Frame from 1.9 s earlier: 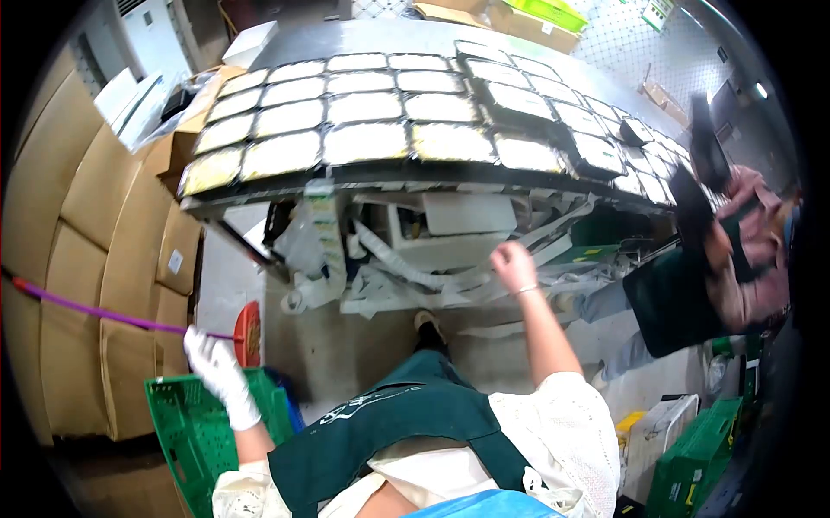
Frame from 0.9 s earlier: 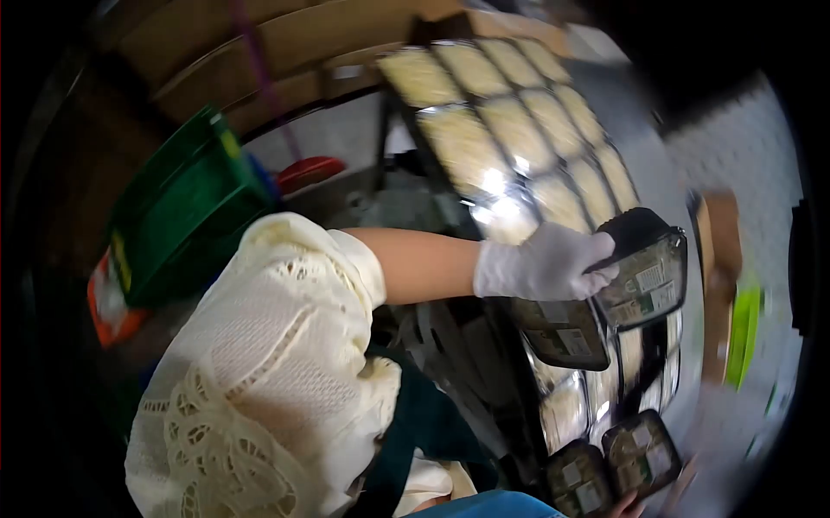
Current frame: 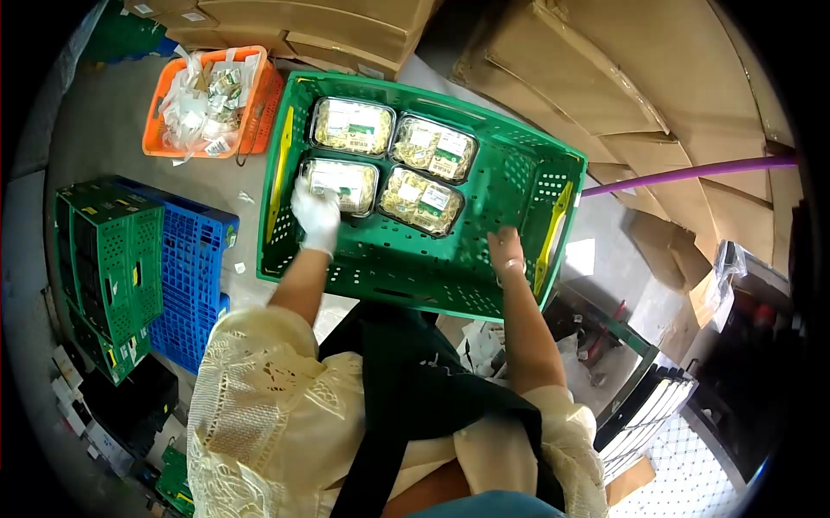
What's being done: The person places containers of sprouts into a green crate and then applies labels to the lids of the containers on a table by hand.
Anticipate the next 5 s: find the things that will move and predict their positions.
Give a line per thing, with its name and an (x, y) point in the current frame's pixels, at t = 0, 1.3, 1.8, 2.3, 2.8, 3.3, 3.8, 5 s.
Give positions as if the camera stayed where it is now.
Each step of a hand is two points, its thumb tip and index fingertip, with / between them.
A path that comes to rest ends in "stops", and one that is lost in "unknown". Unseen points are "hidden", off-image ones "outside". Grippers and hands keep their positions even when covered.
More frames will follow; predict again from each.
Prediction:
strip of labels: (547, 432) (547, 432) (552, 436) (556, 441) (560, 445) (549, 495) (561, 501) (643, 427)
left hand: (337, 185)/(309, 178) (557, 282)/(542, 287) (584, 484)/(579, 481) (540, 490)/(537, 486) (572, 447)/(568, 442) (555, 490)/(555, 489) (563, 501)/(562, 499) (648, 433)/(644, 428)
right hand: (491, 233)/(504, 231) (471, 451)/(470, 449) (452, 486)/(447, 483) (423, 463)/(416, 459) outside outside (553, 505)/(556, 504) (657, 435)/(659, 434)

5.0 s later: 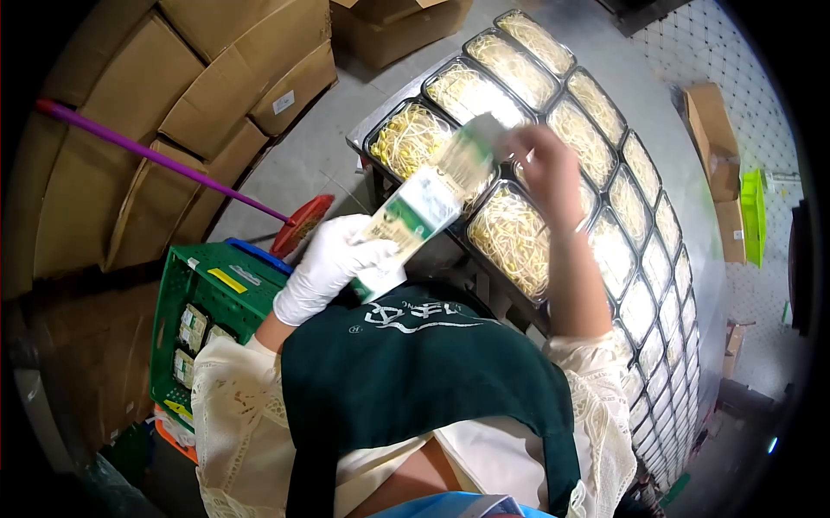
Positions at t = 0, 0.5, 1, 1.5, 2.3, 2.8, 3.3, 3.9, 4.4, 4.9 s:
strip of labels: (405, 231) (417, 226) (398, 174) (432, 182) (411, 174) (515, 189) (500, 196) (551, 226) (549, 238) (493, 225)
green and white label: (469, 153) (452, 171) stops
left hand: (388, 241)/(391, 238) (403, 227)/(410, 199) (389, 182)/(389, 172) (419, 183)/(419, 163) (413, 177)/(413, 164) (518, 179)/(517, 173) (494, 205)/(494, 183) (557, 233)/(549, 221) (539, 239)/(539, 218) (490, 229)/(485, 216)
right hand: (496, 153)/(500, 145) (455, 220)/(455, 188) (532, 71)/(545, 63) (501, 148)/(504, 125) (550, 50)/(570, 41) (543, 177)/(546, 168) (605, 121)/(622, 111) (613, 172)/(617, 167) (582, 243)/(580, 214) (594, 194)/(603, 189)

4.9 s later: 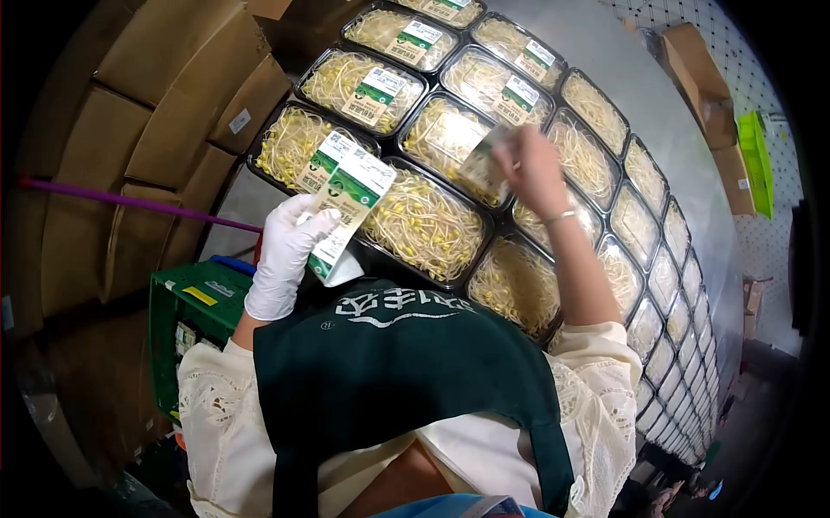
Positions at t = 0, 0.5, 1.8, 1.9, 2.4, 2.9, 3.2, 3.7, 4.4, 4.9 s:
strip of labels: (348, 211) (340, 226) (335, 392) (346, 401) (443, 362) (528, 372) (482, 356) (429, 353) (502, 316) (541, 338)
green and white label: hidden hidden hidden hidden hidden (537, 346) (571, 227) stops
left hand: (340, 216)/(341, 203) (327, 237)/(327, 225) (327, 390)/(332, 369) (345, 401)/(350, 386) (428, 369)/(436, 352) (530, 369)/(524, 360) (475, 365)/(472, 351) (423, 366)/(420, 347) (496, 327)/(491, 318) (534, 328)/(536, 312)
right hand: (500, 146)/(514, 137) (519, 60)/(538, 46) (366, 394)/(367, 376) (370, 401)/(371, 394) (542, 306)/(566, 286) (572, 339)/(576, 338) (573, 233)/(596, 209) (466, 289)/(470, 252) (609, 169)/(621, 160) (566, 328)/(568, 312)

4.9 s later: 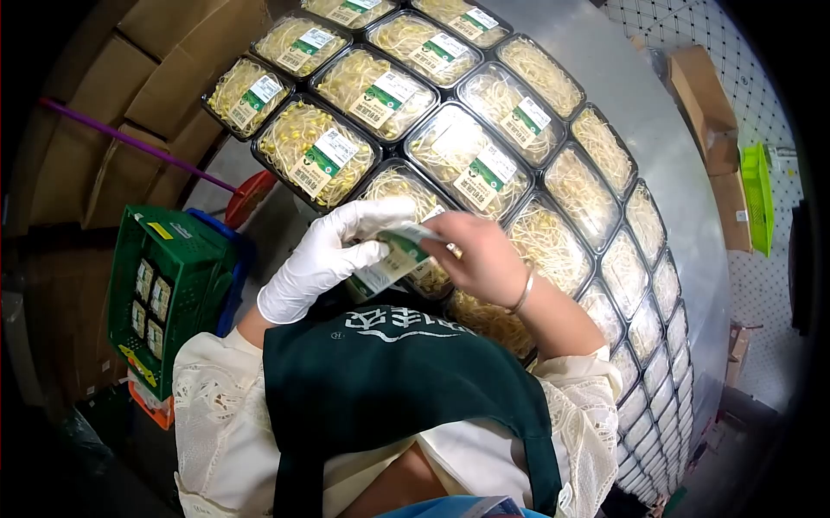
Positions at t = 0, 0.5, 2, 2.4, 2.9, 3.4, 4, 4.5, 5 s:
strip of labels: (392, 259) (367, 232) (510, 274) (510, 308) (488, 303) (487, 356) (432, 390) (390, 443) (416, 461)
green and white label: hidden hidden hidden (538, 292) (605, 215) (597, 216) stops
green and white label: hidden hidden hidden hidden hidden hidden hidden (507, 367) (513, 332)
left hand: (384, 246)/(392, 230) (358, 244)/(357, 234) (491, 294)/(497, 262) (513, 310)/(512, 278) (483, 307)/(487, 285) (490, 346)/(489, 332) (410, 400)/(418, 378) (386, 448)/(388, 435) (408, 458)/(415, 446)
right hand: (424, 251)/(428, 230) (556, 84)/(570, 71) (568, 257)/(570, 215) (562, 297)/(565, 290) (607, 212)/(621, 202) (513, 344)/(523, 335) (478, 393)/(493, 355) (507, 378)/(520, 373) (438, 467)/(442, 456)

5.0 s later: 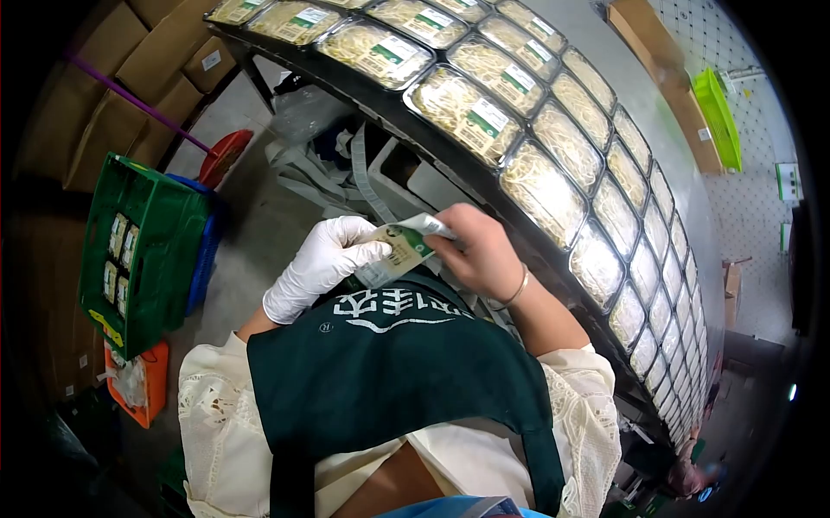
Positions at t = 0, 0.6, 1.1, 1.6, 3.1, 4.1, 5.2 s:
strip of labels: (399, 250) (508, 225) (550, 226) (567, 213) (576, 192) (609, 215) (588, 202)
green and white label: hidden (555, 211) (483, 125) stops
green and white label: hidden hidden (576, 191) (581, 156) stops
green and white label: hidden hidden hidden hidden (624, 155) (653, 107) (653, 107)
green and white label: hidden hidden hidden hidden hidden (627, 190) (640, 148)
left hand: (388, 250)/(396, 234) (499, 222)/(499, 210) (547, 225)/(543, 219) (547, 211)/(551, 195) (580, 189)/(570, 187) (611, 217)/(602, 204) (591, 206)/(577, 168)
right hand: (432, 248)/(433, 223) (566, 211)/(585, 189) (601, 188)/(603, 182) (600, 207)/(595, 187) (605, 155)/(603, 148) (645, 184)/(649, 177) (607, 122)/(608, 112)

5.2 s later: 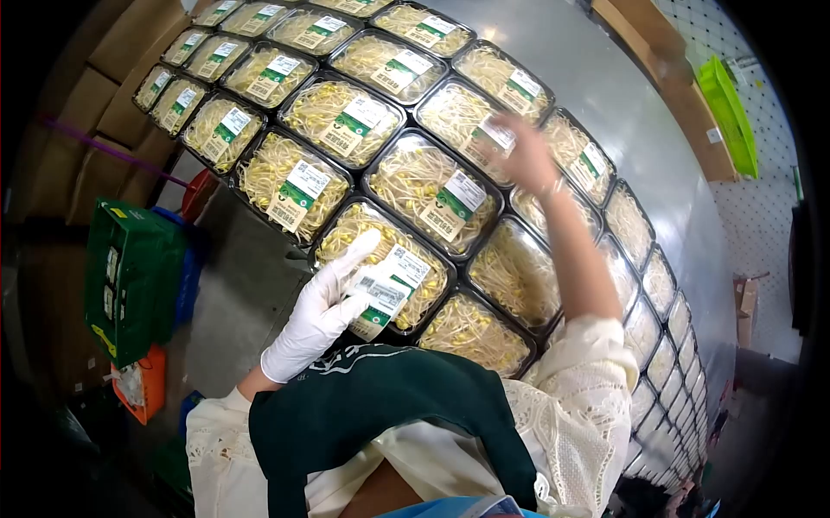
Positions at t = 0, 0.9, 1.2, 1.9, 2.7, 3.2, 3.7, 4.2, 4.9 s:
strip of labels: (373, 295) (440, 358) (437, 392) (398, 428) (367, 482) (461, 493) (492, 477) (413, 461) (368, 443)
green and white label: hidden hidden hidden hidden hidden (532, 451) (551, 408) (490, 352) (490, 360)
left hand: (369, 304)/(372, 244) (423, 366)/(430, 341) (439, 387)/(441, 372) (387, 428)/(397, 413) (350, 488)/(355, 472) (431, 499)/(433, 492) (485, 481)/(485, 478) (403, 460)/(403, 460) (355, 438)/(355, 438)
right hand: (478, 148)/(494, 129) (499, 329)/(509, 291) (472, 378)/(473, 370) (422, 433)/(424, 420) (430, 468)/(445, 447) (544, 454)/(550, 451) (548, 412)/(572, 389) (520, 354)/(516, 353) (495, 361)/(519, 341)

